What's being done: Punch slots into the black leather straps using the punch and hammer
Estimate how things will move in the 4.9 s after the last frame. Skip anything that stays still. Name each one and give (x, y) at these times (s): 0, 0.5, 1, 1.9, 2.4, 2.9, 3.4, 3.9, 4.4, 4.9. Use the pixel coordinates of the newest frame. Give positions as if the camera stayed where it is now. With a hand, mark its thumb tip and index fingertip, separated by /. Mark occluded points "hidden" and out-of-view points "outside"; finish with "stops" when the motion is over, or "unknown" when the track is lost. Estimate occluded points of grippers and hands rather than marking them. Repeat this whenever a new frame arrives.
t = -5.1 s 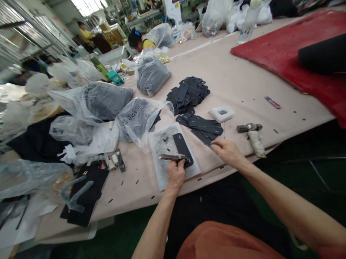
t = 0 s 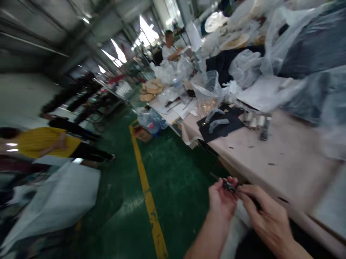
metal slot punch: (226, 185) (225, 187) (225, 190) (225, 184) (224, 183) (225, 182) (226, 182) (226, 181) stops
thin metal rod: hidden hidden hidden (252, 197) (254, 197) (258, 197) (258, 193) (267, 192) (249, 195) (248, 197)

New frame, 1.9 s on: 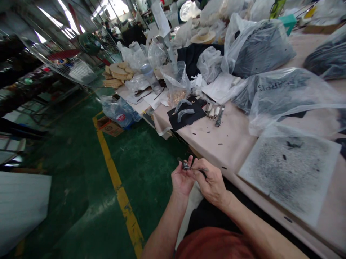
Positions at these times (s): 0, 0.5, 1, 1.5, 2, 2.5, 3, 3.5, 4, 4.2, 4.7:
metal slot punch: (185, 165) (184, 165) (185, 164) (186, 164) (186, 163) (184, 161) (184, 162) (185, 163) (184, 162) (185, 162) (179, 158)
thin metal rod: (198, 170) (198, 170) (200, 170) (201, 167) (206, 165) (198, 170) stops
left hand: (183, 162)/(185, 162) (182, 161)/(184, 162) (182, 161)/(185, 161) (184, 161)/(187, 160) (184, 161)/(187, 160) (181, 158)/(184, 159) (183, 160)/(185, 160) (184, 162)/(185, 161) (182, 159)/(184, 160) (184, 159)/(185, 159) (186, 161)/(182, 155)
right hand: (196, 171)/(192, 174) (199, 172)/(193, 172) (199, 171)/(194, 172) (200, 167)/(196, 169) (204, 168)/(200, 168) (207, 173)/(200, 175) (207, 174)/(200, 178) (205, 176)/(203, 179) (204, 177)/(201, 181) (204, 175)/(202, 179) (206, 173)/(204, 177)

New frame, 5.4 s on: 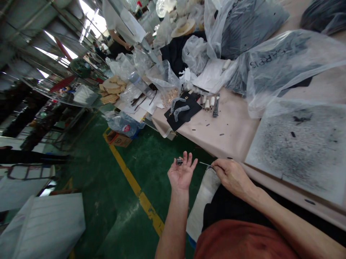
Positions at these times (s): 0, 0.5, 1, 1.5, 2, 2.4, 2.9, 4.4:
metal slot punch: (179, 161) (192, 154) (247, 127) (298, 123) (295, 122) (296, 122) (290, 124) (295, 123)
thin metal rod: (208, 165) hidden hidden hidden outside stops
left hand: (178, 159)/(179, 160) (194, 152)/(193, 152) (267, 132)/(255, 130) (319, 130)/(299, 127) (315, 130)/(298, 128) (317, 131)/(301, 129) (307, 132)/(296, 129) (315, 131)/(300, 129)
right hand: (216, 166)/(211, 169) (304, 163)/(294, 164) outside outside outside outside outside outside

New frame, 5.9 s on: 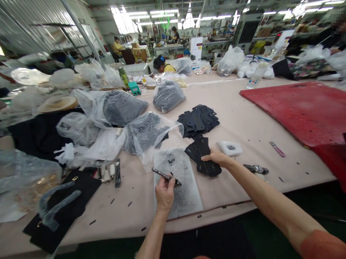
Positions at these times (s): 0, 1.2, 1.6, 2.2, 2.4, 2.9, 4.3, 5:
stack of black leather straps: (204, 156) (217, 169) (211, 169) (213, 164) (214, 165) (214, 170) (211, 163) (211, 166)
right hand: (203, 160)/(202, 159) (210, 155)/(209, 153) (189, 158)/(192, 157) (202, 166)/(203, 167) (207, 168)/(203, 166) (216, 169)/(209, 165) (220, 156)/(219, 156) (221, 166)/(220, 163)

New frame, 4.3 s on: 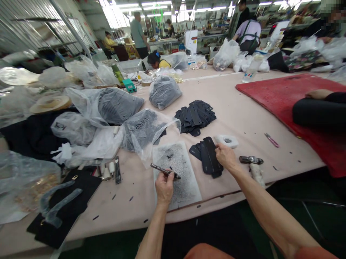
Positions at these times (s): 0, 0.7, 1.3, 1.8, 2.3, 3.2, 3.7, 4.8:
metal slot punch: (165, 171) (165, 171) (166, 170) (168, 171) (191, 162) (173, 163) (179, 162) (182, 162)
black leather strap: hidden hidden (207, 168) (215, 179) (221, 180) (195, 184) (196, 184) (199, 183)
left hand: (173, 173)/(171, 171) (173, 172)/(171, 171) (173, 172)/(171, 171) (177, 172)/(175, 170) (200, 164)/(198, 163) (181, 167)/(181, 164) (185, 165)/(186, 163) (189, 165)/(190, 163)
right hand: (217, 149)/(216, 149) (217, 159)/(216, 156) (206, 171)/(206, 169) (213, 178)/(212, 177) (218, 179)/(210, 174) (194, 181)/(193, 168) stops

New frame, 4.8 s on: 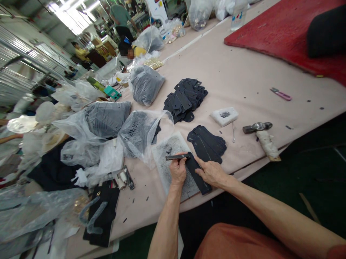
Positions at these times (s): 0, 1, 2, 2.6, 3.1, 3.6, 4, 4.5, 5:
metal slot punch: (177, 157) (183, 153) (186, 151) (186, 151) (186, 151) (186, 155) (184, 150) (183, 152) (169, 153)
hammer with wrapped handle: (263, 137) (263, 137) (263, 142) (202, 132) (178, 144) (181, 156) (232, 135) (256, 137) (256, 137)
left hand: (185, 158)/(186, 155) (186, 157)/(188, 153) (187, 157)/(189, 155) (187, 157)/(189, 156) (187, 157)/(189, 157) (186, 158)/(188, 157) (186, 157)/(188, 157) (186, 157)/(189, 155) (176, 155)/(178, 153)
right hand: (197, 170)/(195, 157) (200, 166)/(198, 157) (258, 148)/(261, 144) (212, 157)/(205, 129) (195, 164)/(175, 137) (204, 166)/(184, 151) (238, 146)/(238, 132) (205, 165)/(204, 152) (193, 170)/(194, 159)

